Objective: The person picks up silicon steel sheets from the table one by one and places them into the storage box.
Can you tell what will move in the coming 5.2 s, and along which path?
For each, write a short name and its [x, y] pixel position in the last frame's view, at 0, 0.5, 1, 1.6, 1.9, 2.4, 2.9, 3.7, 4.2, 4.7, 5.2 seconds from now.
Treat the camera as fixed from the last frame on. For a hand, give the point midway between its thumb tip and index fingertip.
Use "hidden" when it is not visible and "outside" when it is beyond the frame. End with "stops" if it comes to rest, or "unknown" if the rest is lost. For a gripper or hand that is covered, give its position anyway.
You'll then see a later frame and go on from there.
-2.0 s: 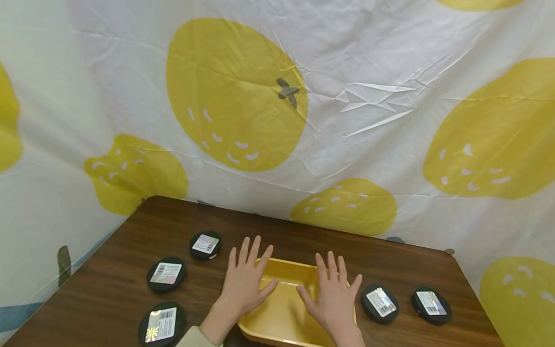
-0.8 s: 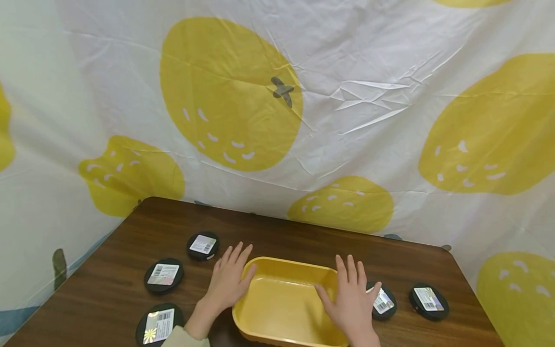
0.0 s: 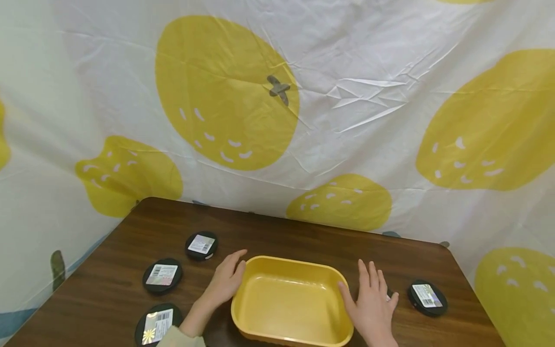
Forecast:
black round disc with white label: [388, 295] [388, 295] [388, 295] [388, 295] [388, 295] [388, 295] [388, 295] [368, 290] stops
left hand: [244, 250] [243, 251] [243, 252] [244, 253] [244, 254] [244, 257] [245, 261] stops
right hand: [341, 263] [359, 266] [370, 275] [368, 283] stops

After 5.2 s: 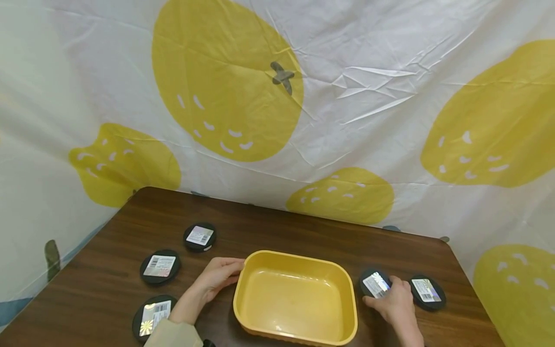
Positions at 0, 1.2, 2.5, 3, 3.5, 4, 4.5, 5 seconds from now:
black round disc with white label: [376, 285] [361, 275] [335, 277] [329, 279] [324, 283] [320, 288] [316, 295] [314, 299]
right hand: [367, 281] [353, 270] [329, 271] [324, 273] [319, 277] [316, 282] [311, 288] [309, 293]

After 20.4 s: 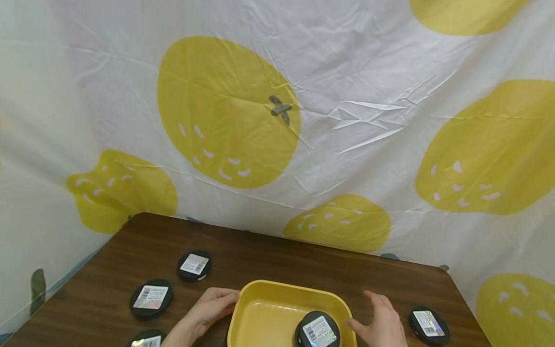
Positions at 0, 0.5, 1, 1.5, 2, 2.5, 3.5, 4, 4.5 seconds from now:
right hand: [346, 297] [363, 297] [372, 297] [382, 299] [390, 301] [396, 304] [408, 313] [411, 316] unknown

